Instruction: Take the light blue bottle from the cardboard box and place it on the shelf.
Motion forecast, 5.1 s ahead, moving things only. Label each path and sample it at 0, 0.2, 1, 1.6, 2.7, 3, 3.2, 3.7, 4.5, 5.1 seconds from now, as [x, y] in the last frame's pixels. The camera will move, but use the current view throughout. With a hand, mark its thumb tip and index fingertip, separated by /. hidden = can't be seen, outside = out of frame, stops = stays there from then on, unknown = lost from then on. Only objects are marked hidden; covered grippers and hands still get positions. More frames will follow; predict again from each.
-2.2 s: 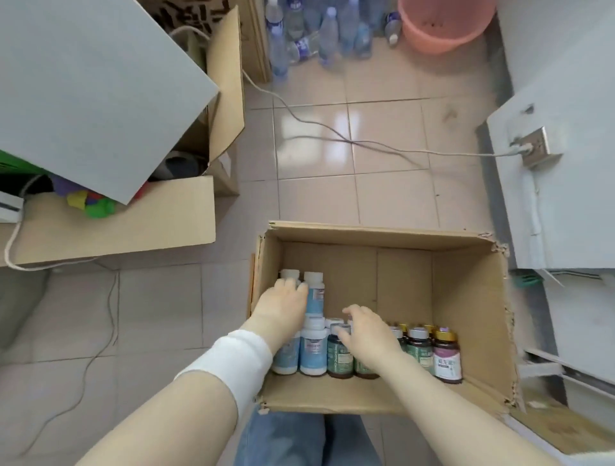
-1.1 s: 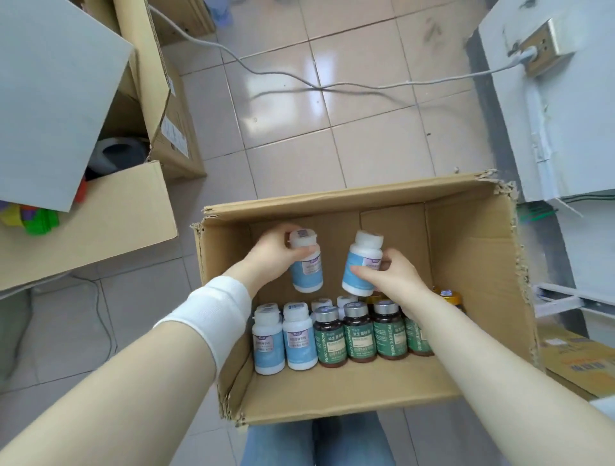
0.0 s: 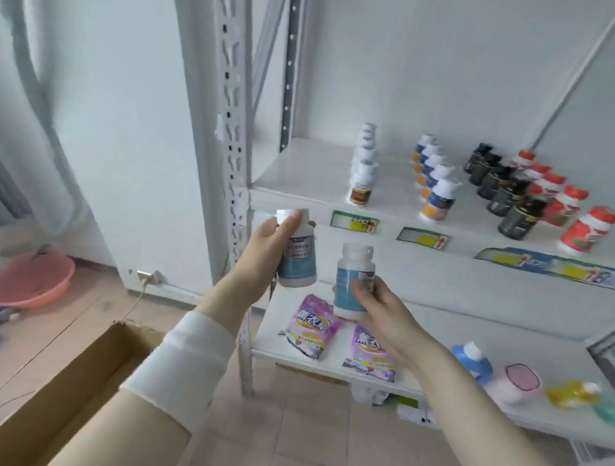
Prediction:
light blue bottle with white cap: [296, 250] [502, 241] outside [593, 171] [570, 169] stops
light blue bottle with white cap: [354, 282] [567, 296] outside outside [592, 185] stops
left hand: [300, 212]/[312, 225] [526, 199]/[527, 218] outside outside/[602, 155] [586, 164]/[571, 152] [610, 151]/[605, 136] outside [475, 177]/[464, 152] [9, 406]/outside [59, 464]/[54, 461]
right hand: [347, 279]/[342, 276] [549, 295]/[524, 286] outside outside [591, 190]/[595, 176] outside outside [529, 187]/[512, 162] [105, 357]/[96, 337] [90, 433]/[88, 423]

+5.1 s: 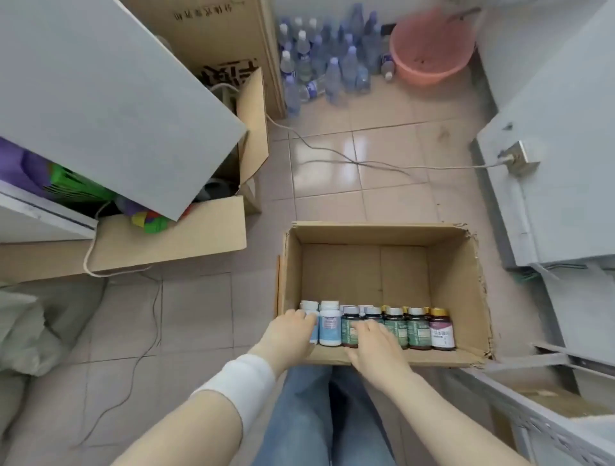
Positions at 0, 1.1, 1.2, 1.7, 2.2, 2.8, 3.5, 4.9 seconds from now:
light blue bottle with white cap: [310, 321] [318, 305] [325, 302] [437, 377] hidden hidden hidden hidden
light blue bottle with white cap: [330, 324] [346, 316] [354, 319] outside hidden hidden hidden hidden
left hand: [311, 337]/[312, 317] [328, 302]/[330, 285] [334, 296]/[334, 279] [448, 335]/[445, 335] unknown
right hand: [345, 342]/[350, 317] [338, 319]/[350, 301] [346, 324]/[358, 307] [454, 452]/[457, 443] unknown

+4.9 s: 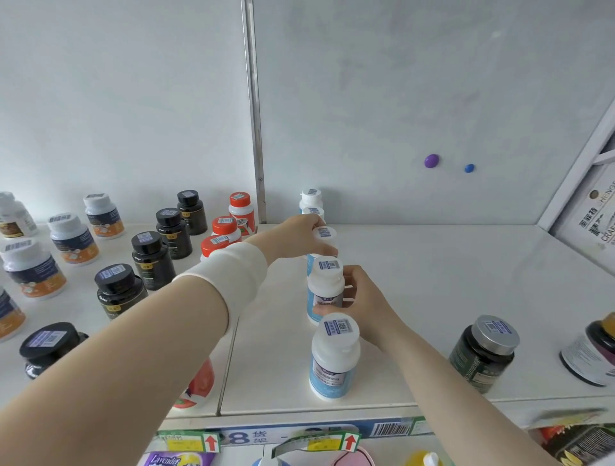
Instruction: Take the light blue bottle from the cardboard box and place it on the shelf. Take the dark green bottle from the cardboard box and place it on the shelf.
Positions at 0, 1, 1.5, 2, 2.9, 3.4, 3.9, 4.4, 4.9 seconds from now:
left hand: [340, 249]/[327, 230] outside unknown
right hand: [312, 306]/[328, 273] outside unknown

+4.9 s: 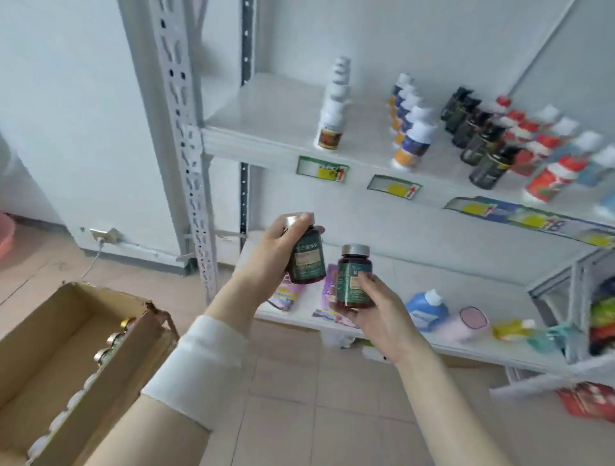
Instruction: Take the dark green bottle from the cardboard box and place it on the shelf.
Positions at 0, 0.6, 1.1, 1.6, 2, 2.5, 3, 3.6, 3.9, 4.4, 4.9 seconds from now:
dark green bottle with silver cap: [306, 250] outside outside outside outside [601, 136] stops
dark green bottle with silver cap: [355, 277] outside outside outside outside outside [613, 153] outside stops
left hand: [308, 214]/[315, 219] outside outside outside outside outside/[601, 131] outside/[600, 129] outside outside [402, 196]/[373, 170] [68, 343]/[42, 325]
right hand: [353, 275]/[341, 272] outside outside outside outside [610, 159]/outside [609, 159]/[607, 147] outside outside [437, 184]/[414, 154] [162, 280]/[138, 259]

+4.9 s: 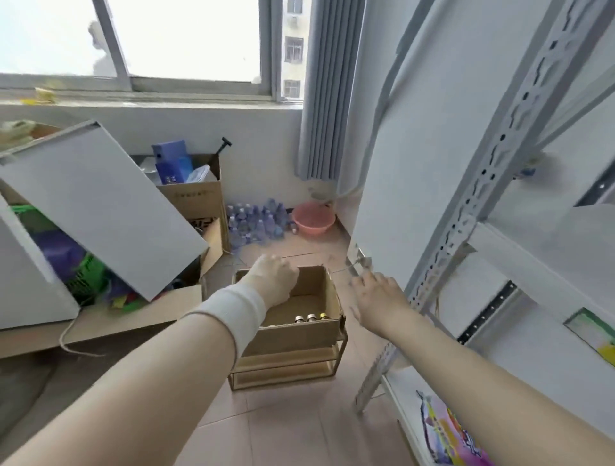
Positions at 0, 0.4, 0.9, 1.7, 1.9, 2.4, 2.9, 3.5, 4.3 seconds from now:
dark green bottle with silver cap: hidden [299, 321] [299, 321] [292, 326] [288, 323] [291, 267] [338, 236] hidden hidden
dark green bottle with silver cap: hidden [311, 319] [311, 319] [305, 323] [307, 323] [315, 285] [350, 281] hidden hidden
left hand: [289, 285]/[291, 268] [276, 287]/[274, 282] [289, 312]/[285, 314] [295, 318]/[288, 323] [292, 314]/[284, 319] [296, 259]/[294, 262] [349, 222]/[349, 229] unknown
right hand: [353, 299]/[354, 275] [323, 285]/[325, 279] [310, 312]/[315, 309] [302, 325]/[311, 319] [302, 324]/[313, 321] [308, 283]/[317, 288] [345, 281]/[354, 285] unknown

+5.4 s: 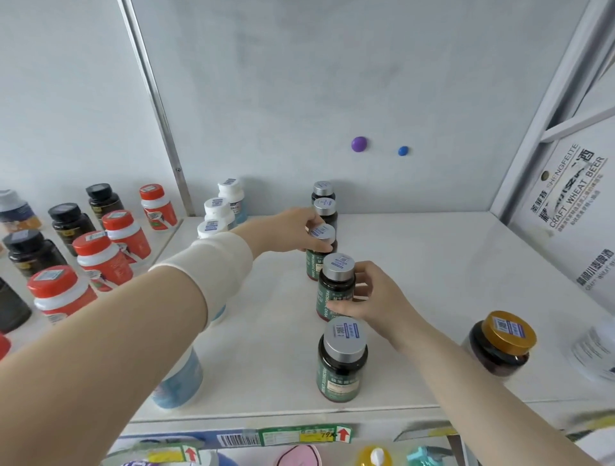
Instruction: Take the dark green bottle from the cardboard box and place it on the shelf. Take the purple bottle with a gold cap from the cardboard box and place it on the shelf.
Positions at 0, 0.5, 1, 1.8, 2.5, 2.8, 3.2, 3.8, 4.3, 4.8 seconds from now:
left hand: [331, 248]/[323, 231] [337, 247]/[333, 229] [267, 224]/[272, 202] unknown
right hand: [326, 303]/[338, 271] [321, 307]/[338, 271] [335, 243]/[344, 227] unknown

